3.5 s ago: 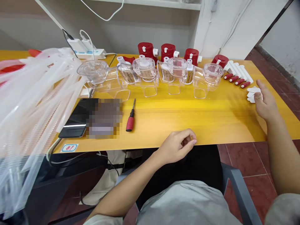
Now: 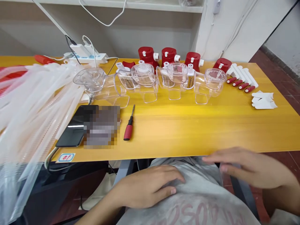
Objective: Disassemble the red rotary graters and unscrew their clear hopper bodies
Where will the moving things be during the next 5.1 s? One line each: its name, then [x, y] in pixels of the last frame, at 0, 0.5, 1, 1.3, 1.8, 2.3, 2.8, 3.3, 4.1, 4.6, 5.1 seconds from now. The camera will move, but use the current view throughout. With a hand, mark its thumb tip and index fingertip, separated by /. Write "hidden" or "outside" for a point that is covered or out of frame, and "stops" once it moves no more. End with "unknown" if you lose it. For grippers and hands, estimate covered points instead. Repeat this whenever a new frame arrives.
clear plastic hopper body: [209, 85] [209, 85] [209, 94] [197, 112] [183, 121] [183, 122] [182, 121] [182, 124] [184, 126] stops
red and black screwdriver: [130, 124] [130, 124] [130, 124] [130, 124] [130, 124] [130, 124] [130, 124] [132, 127] [135, 133] [134, 159] hidden
left hand: [177, 192]/[184, 186] [172, 146]/[174, 143] [172, 127]/[168, 127] [177, 133]/[167, 109] [180, 138]/[168, 103] [179, 139]/[166, 102] [177, 137]/[167, 103] [126, 129]/[133, 93] [136, 127]/[144, 114] [135, 146]/[131, 130] [166, 150]/[152, 83]
right hand: [219, 172]/[201, 162] [210, 91]/[219, 56] [209, 101]/[211, 77] [198, 123]/[199, 91] [185, 139]/[191, 89] [184, 142]/[188, 90] [182, 141]/[186, 92] [183, 141]/[186, 93] [228, 125]/[220, 99] [227, 146]/[251, 134] unknown

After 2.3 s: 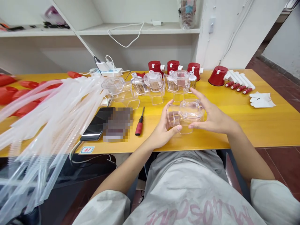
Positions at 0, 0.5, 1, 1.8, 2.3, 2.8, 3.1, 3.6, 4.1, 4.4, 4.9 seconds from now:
red and black screwdriver: [140, 122] [140, 122] [142, 125] [145, 129] [151, 121] [228, 96] [262, 78] [236, 89] [202, 64] [200, 61] [185, 67]
left hand: [183, 127]/[171, 99] [181, 124]/[172, 101] [142, 113]/[146, 91] [146, 123]/[153, 113] [153, 111]/[151, 99] [173, 104]/[164, 71] [188, 116]/[173, 81] [187, 123]/[185, 102] [185, 123]/[186, 102] [185, 122]/[185, 101] [183, 119]/[182, 100]
right hand: [187, 129]/[189, 87] [185, 129]/[187, 90] [185, 129]/[187, 90] [222, 111]/[215, 92] [219, 122]/[227, 100] [224, 115]/[233, 101] [259, 82]/[263, 74] [238, 67]/[232, 55] [190, 57]/[192, 33] [190, 51]/[188, 20] [176, 59]/[179, 36]

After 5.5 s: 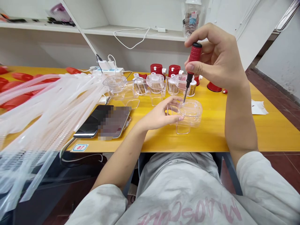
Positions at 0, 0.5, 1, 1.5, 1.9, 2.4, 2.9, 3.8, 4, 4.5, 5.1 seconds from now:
right hand: [182, 77]/[187, 48] [177, 79]/[189, 52] [177, 72]/[183, 53] [180, 68]/[181, 51] [181, 68]/[179, 53] [181, 66]/[178, 54] [187, 75]/[180, 55] [178, 67]/[184, 46] [181, 65]/[182, 46] [185, 63]/[182, 41] [185, 61]/[183, 43]

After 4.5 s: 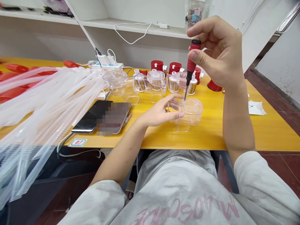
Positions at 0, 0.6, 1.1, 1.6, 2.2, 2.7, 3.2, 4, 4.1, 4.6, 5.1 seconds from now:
right hand: [190, 59]/[186, 37] [189, 57]/[187, 40] [189, 58]/[187, 39] [189, 59]/[187, 39] [189, 56]/[189, 39] [189, 60]/[188, 38] [188, 62]/[187, 38] [185, 67]/[187, 42] [185, 68]/[188, 37] [185, 62]/[187, 41] [184, 61]/[187, 40]

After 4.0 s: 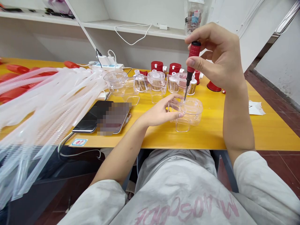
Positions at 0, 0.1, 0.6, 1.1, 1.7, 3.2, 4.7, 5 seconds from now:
right hand: [186, 68]/[187, 44] [186, 68]/[188, 39] [186, 63]/[187, 43] [185, 62]/[187, 42] [190, 60]/[188, 35] [189, 61]/[190, 33] [191, 59]/[190, 32] [188, 58]/[186, 36]

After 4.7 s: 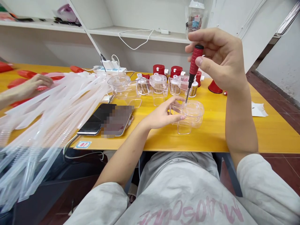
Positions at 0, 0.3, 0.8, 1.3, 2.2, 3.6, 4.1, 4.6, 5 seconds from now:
right hand: [192, 64]/[191, 38] [189, 63]/[187, 42] [188, 64]/[185, 43] [189, 61]/[188, 39] [192, 63]/[187, 42] [190, 61]/[188, 44] [190, 64]/[188, 43] [188, 64]/[186, 44] [190, 63]/[188, 42]

